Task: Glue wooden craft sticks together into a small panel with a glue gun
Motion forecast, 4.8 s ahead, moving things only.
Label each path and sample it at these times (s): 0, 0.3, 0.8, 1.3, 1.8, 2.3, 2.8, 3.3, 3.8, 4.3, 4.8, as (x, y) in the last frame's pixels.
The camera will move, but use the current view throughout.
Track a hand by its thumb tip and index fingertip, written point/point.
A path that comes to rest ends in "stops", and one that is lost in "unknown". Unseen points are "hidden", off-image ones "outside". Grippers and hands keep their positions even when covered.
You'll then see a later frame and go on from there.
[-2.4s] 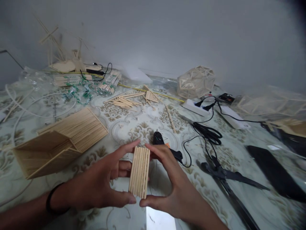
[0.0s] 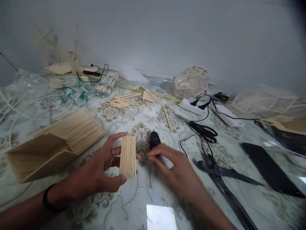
small wooden stick panel: (128, 157) (127, 151) (127, 152) (130, 161) (130, 165) (128, 167) (126, 167) (125, 167) stops
black hot glue gun: (155, 140) (154, 143) (162, 141) (159, 147) (157, 149) (155, 150) (155, 151) (155, 152) (156, 154) (156, 157) (160, 152)
left hand: (128, 180)/(126, 137) (128, 172)/(125, 133) (125, 174)/(125, 134) (128, 183)/(130, 139) (128, 191)/(132, 138) (127, 199)/(132, 142) (128, 202)/(133, 141) (125, 197)/(131, 140) (121, 195)/(130, 142) (120, 196)/(130, 144) (123, 197)/(131, 140)
right hand: (152, 155)/(149, 158) (158, 150)/(160, 137) (165, 150)/(162, 140) (160, 152)/(153, 161) (160, 153)/(153, 164) (158, 155)/(152, 166) (158, 155)/(153, 169) (157, 158)/(153, 172) (156, 162)/(150, 171) (158, 166)/(148, 173) (162, 160)/(151, 167)

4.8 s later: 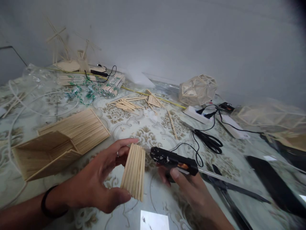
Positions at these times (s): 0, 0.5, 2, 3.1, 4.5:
small wooden stick panel: (134, 171) (135, 177) (134, 170) (135, 170) (132, 157)
black hot glue gun: (173, 160) (169, 164) (170, 175) (167, 163) (173, 181)
left hand: (134, 206)/(141, 145) (134, 216)/(143, 150) (130, 196)/(138, 147) (128, 200)/(138, 147) (133, 182)/(131, 136)
right hand: (171, 168)/(156, 174) (166, 171)/(154, 177) (167, 188)/(156, 190) (162, 169)/(155, 179) (172, 192)/(159, 191)

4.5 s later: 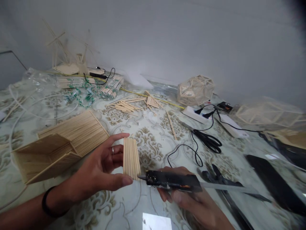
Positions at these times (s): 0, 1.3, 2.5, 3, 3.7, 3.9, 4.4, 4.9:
small wooden stick panel: (131, 158) (133, 163) (127, 158) (129, 160) (132, 171) (132, 170) (132, 169) (133, 173)
black hot glue gun: (172, 181) (165, 171) (167, 183) (169, 180) (171, 173) (171, 172) (170, 165) (171, 163)
left hand: (131, 183)/(130, 137) (133, 201)/(132, 135) (128, 188)/(125, 132) (133, 195)/(129, 133) (130, 211)/(132, 140) (130, 211)/(132, 141) (129, 207)/(133, 141) (131, 211)/(134, 144)
right hand: (171, 192)/(158, 192) (163, 180)/(159, 181) (168, 195)/(156, 187) (167, 191)/(161, 189) (168, 181)/(162, 179) (167, 181)/(161, 182) (163, 172)/(159, 172) (166, 170)/(162, 172)

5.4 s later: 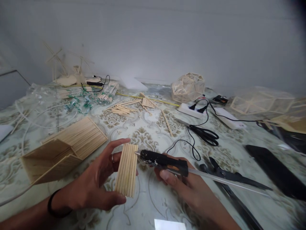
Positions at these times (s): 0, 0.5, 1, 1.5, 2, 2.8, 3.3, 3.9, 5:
small wooden stick panel: (127, 170) (126, 167) (126, 164) (127, 165) (127, 168) (126, 171) (126, 170) (125, 171) (123, 160)
black hot glue gun: (164, 162) (160, 173) (159, 171) (159, 165) (161, 168) (162, 163) (162, 167) (163, 173) (162, 187)
left hand: (125, 207)/(127, 142) (125, 199)/(129, 141) (128, 197)/(128, 139) (131, 194)/(130, 140) (129, 199)/(129, 141) (130, 204)/(130, 143) (128, 202)/(129, 143) (127, 208)/(130, 144) (119, 189)/(124, 139)
right hand: (158, 170)/(155, 172) (157, 182)/(150, 173) (155, 183)/(154, 182) (158, 173)/(153, 161) (158, 178)/(154, 170) (158, 171)/(157, 162) (161, 178)/(155, 162) (162, 183)/(152, 166) (153, 195)/(146, 185)

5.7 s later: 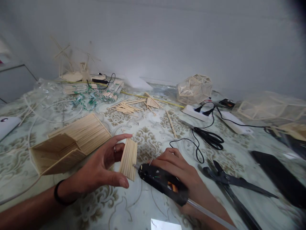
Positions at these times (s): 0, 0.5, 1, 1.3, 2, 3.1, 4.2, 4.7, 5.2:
small wooden stick panel: (129, 159) (131, 152) (132, 152) (131, 150) (130, 159) (131, 159) (133, 160) (138, 172) (137, 168)
black hot glue gun: (163, 181) (165, 172) (160, 159) (158, 160) (163, 165) (163, 166) (170, 146) (169, 145) (169, 154)
left hand: (125, 188)/(131, 137) (134, 186)/(129, 128) (126, 169)/(127, 142) (129, 169)/(125, 133) (131, 190)/(132, 137) (128, 199)/(132, 136) (131, 191)/(134, 138) (135, 198)/(142, 149) (133, 189)/(140, 146)
right hand: (156, 182)/(147, 171) (155, 178)/(153, 176) (160, 164)/(153, 181) (158, 164)/(153, 183) (159, 174)/(152, 182) (157, 176)/(152, 187) (161, 151)/(161, 166) (160, 152)/(151, 152) (162, 160)/(152, 161)

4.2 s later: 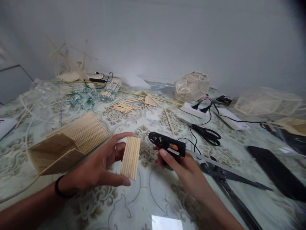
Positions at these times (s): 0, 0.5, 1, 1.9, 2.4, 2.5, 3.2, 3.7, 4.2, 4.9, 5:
small wooden stick panel: (131, 158) (136, 170) (136, 166) (130, 157) (131, 157) (131, 157) (132, 161) (133, 165) (134, 167) (134, 170) (134, 171)
black hot glue gun: (167, 144) (166, 142) (166, 151) (171, 177) (170, 178) (170, 178) (170, 177) (171, 175) (172, 172) (174, 170) (174, 170)
left hand: (129, 189)/(132, 136) (134, 196)/(140, 147) (132, 187)/(137, 144) (131, 179)/(131, 136) (133, 182)/(135, 139) (134, 183)/(134, 140) (135, 189)/(136, 141) (135, 199)/(136, 142) (135, 201)/(137, 144) (133, 204)/(138, 145) (134, 206)/(138, 146)
right hand: (159, 148)/(159, 163) (157, 150)/(149, 150) (159, 157)/(150, 159) (154, 194)/(150, 180) (156, 196)/(149, 169) (154, 193)/(149, 169) (153, 193)/(150, 171) (154, 188)/(148, 170) (154, 184)/(149, 168) (154, 178)/(150, 167) (154, 177)/(150, 168)

